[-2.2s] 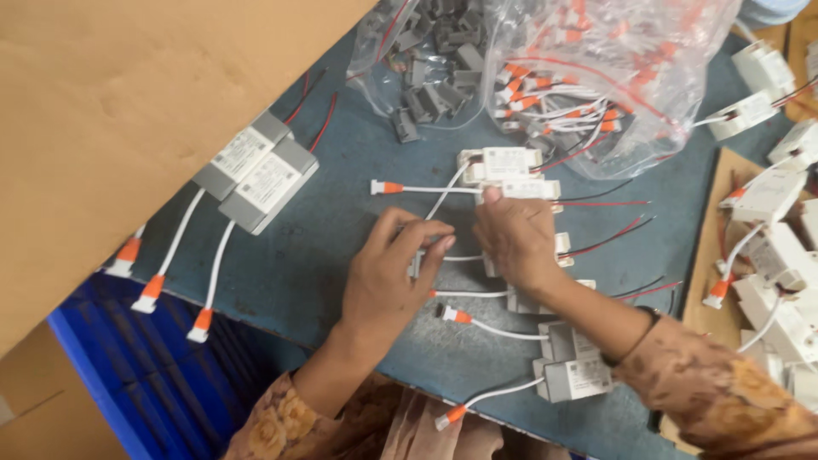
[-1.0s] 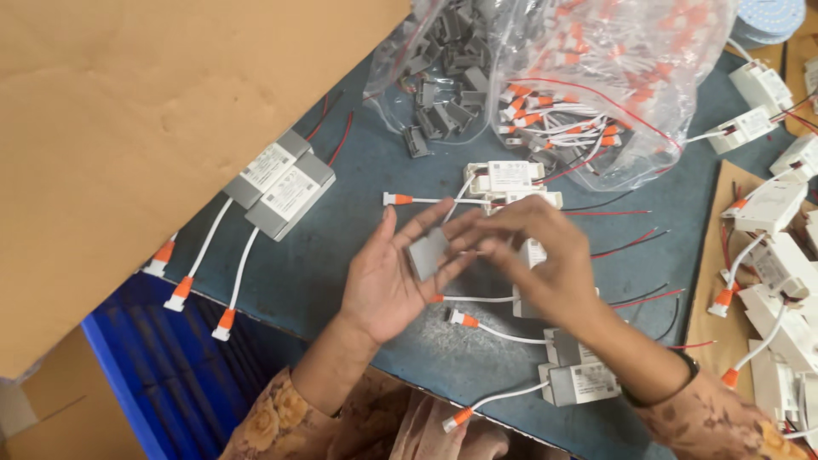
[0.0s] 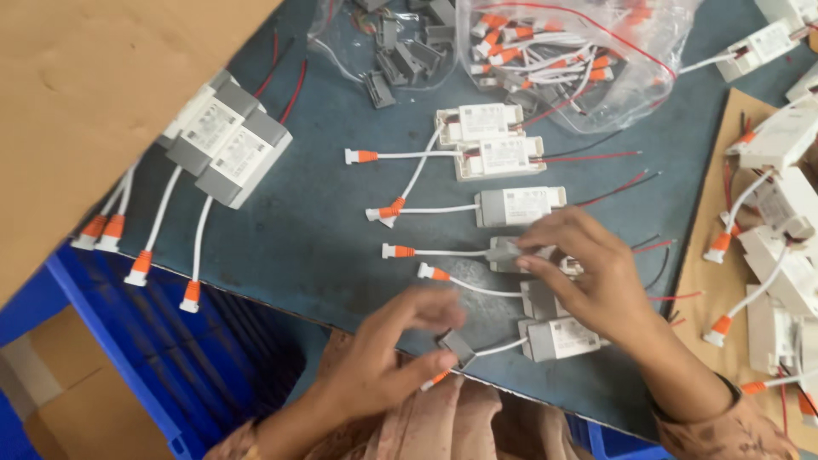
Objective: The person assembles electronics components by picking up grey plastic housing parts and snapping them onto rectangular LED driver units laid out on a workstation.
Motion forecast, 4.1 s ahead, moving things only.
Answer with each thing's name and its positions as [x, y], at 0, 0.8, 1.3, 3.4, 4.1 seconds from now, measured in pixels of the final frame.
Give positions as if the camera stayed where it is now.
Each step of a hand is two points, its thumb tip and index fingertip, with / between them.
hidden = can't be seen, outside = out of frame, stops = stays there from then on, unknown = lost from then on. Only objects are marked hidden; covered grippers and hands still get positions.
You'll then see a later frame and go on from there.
white LED driver: [500, 157] [500, 157] [500, 157] [537, 199] [530, 205]
grey plastic end cap: [504, 250] [489, 311] [500, 188] hidden hidden
grey plastic end cap: [455, 348] [443, 319] hidden hidden [418, 195]
left hand: [453, 356]/[457, 302] [478, 330]/[476, 317] [448, 210]/[441, 185] [462, 235]/[444, 222] [415, 191]/[428, 164]
right hand: [523, 262]/[522, 242] [504, 325]/[500, 289] [506, 213]/[498, 167] [458, 180]/[475, 210] [484, 147]/[495, 186]

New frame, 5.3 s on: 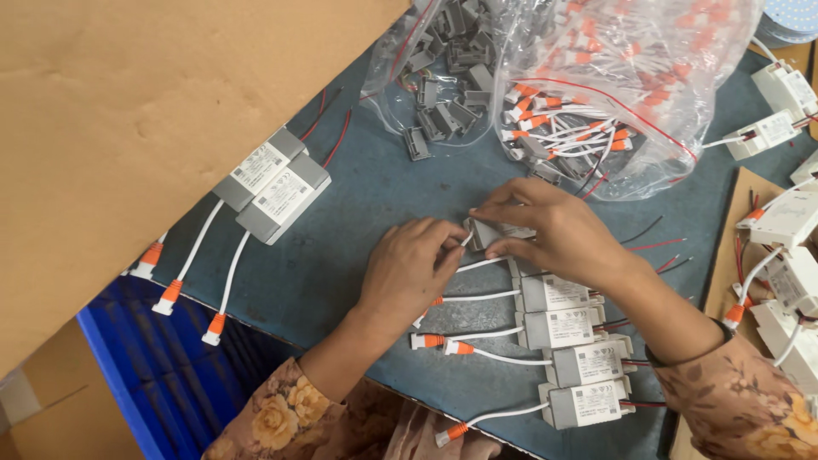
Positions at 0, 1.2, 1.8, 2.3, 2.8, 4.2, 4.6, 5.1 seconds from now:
white LED driver: [509, 233] [499, 237] [493, 237] [485, 236] [480, 231] [505, 247] [492, 243] [476, 242]
grey plastic end cap: [484, 234] [477, 240] [460, 238] [455, 237] [450, 234] [501, 256] [492, 252] [469, 252]
left hand: [461, 252]/[461, 236] [471, 263]/[463, 192] [474, 262]/[464, 218] [461, 249]/[457, 222] [464, 244]/[453, 219] [471, 264]/[473, 241] [477, 276]/[461, 225] [462, 259]/[444, 229]
right hand: [493, 259]/[476, 215] [483, 267]/[475, 220] [477, 255]/[481, 221] [462, 258]/[477, 225] [458, 251]/[469, 223] [498, 250]/[487, 232] [484, 249]/[477, 220] [465, 253]/[465, 230]

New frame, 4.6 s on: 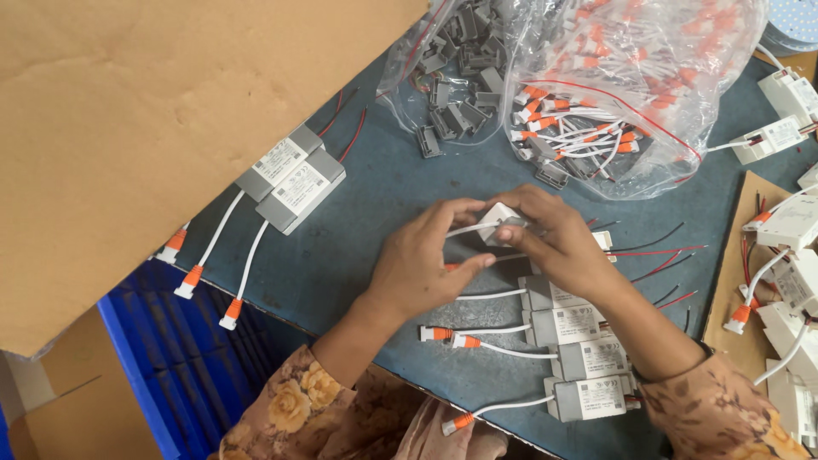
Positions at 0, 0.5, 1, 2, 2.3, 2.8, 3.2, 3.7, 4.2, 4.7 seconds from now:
white LED driver: [502, 225] [487, 225] [501, 220] [521, 239] [477, 294] [464, 366] [480, 368] [503, 361] [542, 397] [542, 393]
white LED driver: [575, 250] [575, 250] [575, 250] [599, 263] [545, 285] [503, 313] [503, 313] [525, 307] [527, 341] [553, 354]
white LED driver: [560, 291] [560, 291] [560, 291] [560, 291] [534, 316] [543, 343] [543, 343] [543, 343] [593, 370] [607, 381]
white LED driver: [566, 325] [566, 325] [566, 325] [566, 325] [579, 347] [671, 394] stops
white LED driver: [594, 358] [594, 358] [594, 358] [594, 358] [623, 350] [682, 350] stops
white LED driver: [592, 397] [592, 397] [592, 397] [622, 410] [702, 409] [797, 406] stops
grey plastic end cap: hidden hidden [542, 263] [557, 263] [521, 305] [513, 347] [513, 347] [538, 339] [557, 362] [578, 375]
grey plastic end cap: [502, 234] [481, 235] [473, 214] [466, 297] [465, 321] [469, 401] [488, 399] [512, 390] [575, 416] [567, 412]
left hand: [488, 256]/[474, 207] [474, 242]/[457, 213] [479, 233]/[447, 208] [549, 251]/[592, 237] [492, 301]/[518, 254] [429, 383]/[469, 292] [457, 373]/[502, 337] [479, 366]/[517, 328] [519, 415]/[543, 368] [521, 430]/[576, 355]
right hand: [495, 233]/[489, 206] [477, 236]/[477, 214] [509, 213]/[517, 171] outside/[617, 412] [621, 414]/[644, 361] [619, 376]/[631, 325] outside outside/[602, 393] [594, 425]/[594, 347] outside/[652, 416]

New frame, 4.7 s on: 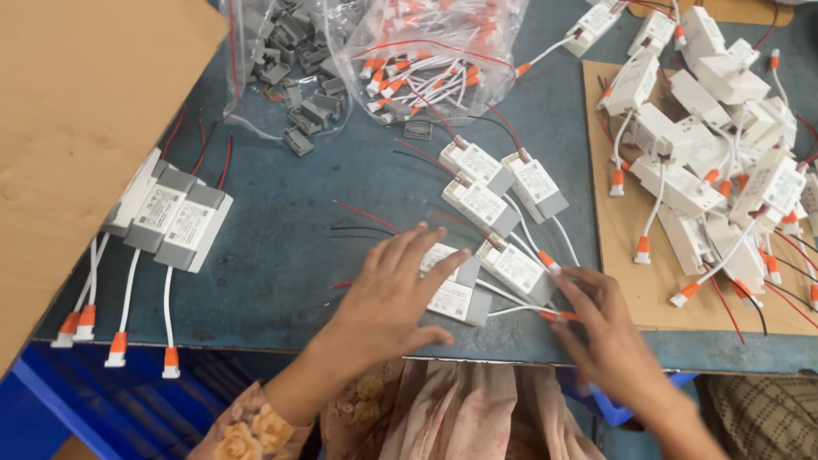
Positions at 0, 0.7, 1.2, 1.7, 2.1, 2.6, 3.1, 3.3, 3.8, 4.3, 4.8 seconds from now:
white LED driver: [450, 300] [465, 332] [462, 318] [464, 308] stops
white LED driver: [444, 263] [463, 296] [460, 283] [462, 270] stops
white LED driver: [515, 270] [485, 238] [459, 250] [464, 239] stops
white LED driver: [481, 206] [481, 206] [471, 198] [453, 190] [465, 211] stops
white LED driver: [477, 167] [477, 167] [462, 157] [451, 147] [441, 156] [441, 156] [425, 170] [454, 178] [461, 184] [475, 181] [475, 181]
white LED driver: [534, 185] [534, 185] [534, 185] [534, 185] [534, 185] [465, 135] [432, 141] [456, 148] [457, 151] [465, 152] [465, 152]
grey plastic end cap: [468, 271] [493, 299] [488, 285] [490, 276] stops
grey plastic end cap: [478, 308] [497, 334] [492, 319] [494, 310] stops
left hand: [448, 340]/[460, 255] [465, 358]/[478, 284] [460, 342]/[472, 269] [453, 344]/[471, 272] [451, 339]/[467, 266] [455, 336]/[471, 264] [458, 336]/[472, 264] [457, 336]/[470, 264] [460, 335]/[471, 256] [311, 61]/[312, 46] [349, 74]/[336, 27]
right hand: [554, 331]/[556, 281] [504, 256]/[496, 231] [475, 209]/[471, 169] [451, 214]/[435, 169] [474, 199]/[468, 148] [480, 172]/[463, 140] [422, 182]/[412, 147] [450, 182]/[438, 149] [452, 172]/[439, 145] [567, 274]/[562, 235] [563, 288]/[563, 266]

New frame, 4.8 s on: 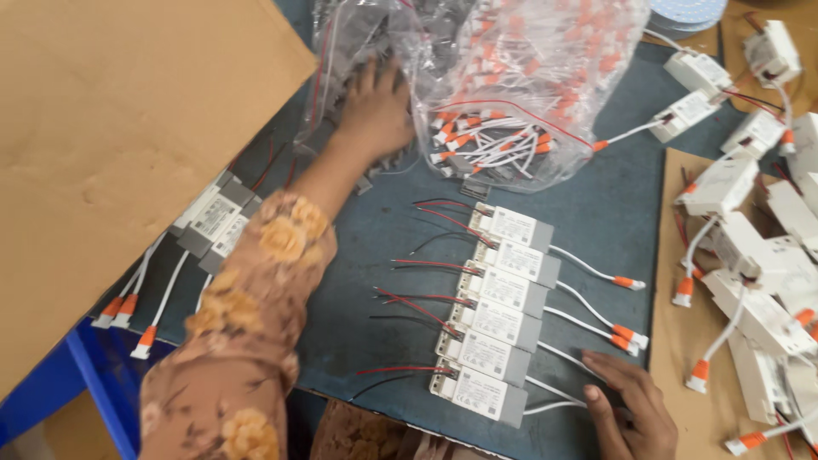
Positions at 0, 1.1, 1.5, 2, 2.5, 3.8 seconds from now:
grey plastic end cap: hidden hidden [468, 315] [497, 335] [476, 334] [532, 350]
grey plastic end cap: hidden hidden hidden [448, 355] [434, 355] [368, 280]
handful of grey plastic end caps: [377, 87] [355, 218] [323, 242] stops
left hand: [413, 123]/[411, 79] [395, 218]/[390, 190] [472, 298]/[482, 311] [477, 331]/[491, 335] [472, 337]/[485, 332] [392, 305]/[393, 261]
right hand: [589, 385]/[593, 361] [537, 369]/[543, 348] [524, 356]/[529, 318] [505, 359]/[512, 320] [482, 359]/[496, 333] [544, 352]/[553, 326]

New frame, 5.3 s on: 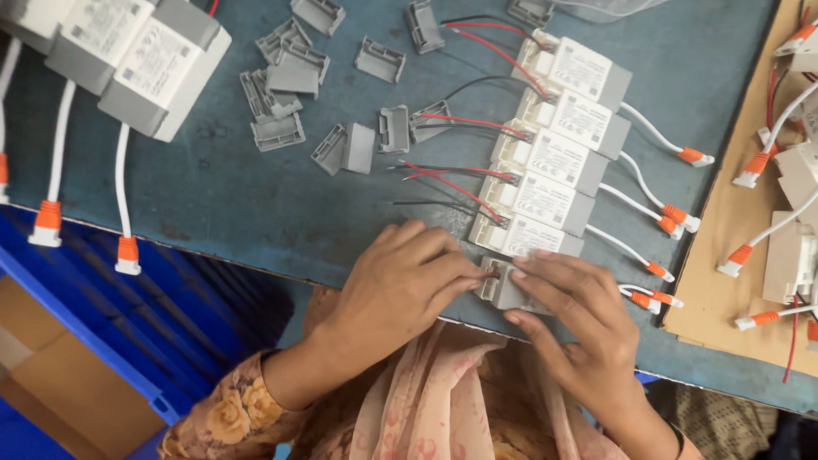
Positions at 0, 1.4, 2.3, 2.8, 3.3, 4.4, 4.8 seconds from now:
white LED driver: [524, 290] [531, 290] [527, 309] stops
white LED driver: [528, 238] [528, 238] [528, 238] [528, 238] [520, 256] [539, 240] [544, 240]
grey plastic end cap: [510, 287] [497, 290] [497, 313] stops
grey plastic end cap: [359, 148] [359, 148] [359, 148] [458, 208] [529, 260] [522, 239] [519, 238]
left hand: [472, 288]/[471, 278] [475, 304]/[452, 283] [424, 243]/[397, 220] [457, 258]/[433, 172] [518, 303]/[529, 231] [485, 245]/[474, 236] [487, 246]/[472, 237]
right hand: [510, 313]/[520, 274] [496, 321]/[509, 321] [609, 314]/[571, 354] [564, 298]/[568, 280] [536, 288]/[543, 239] [527, 261]/[528, 220] [525, 259]/[518, 226]

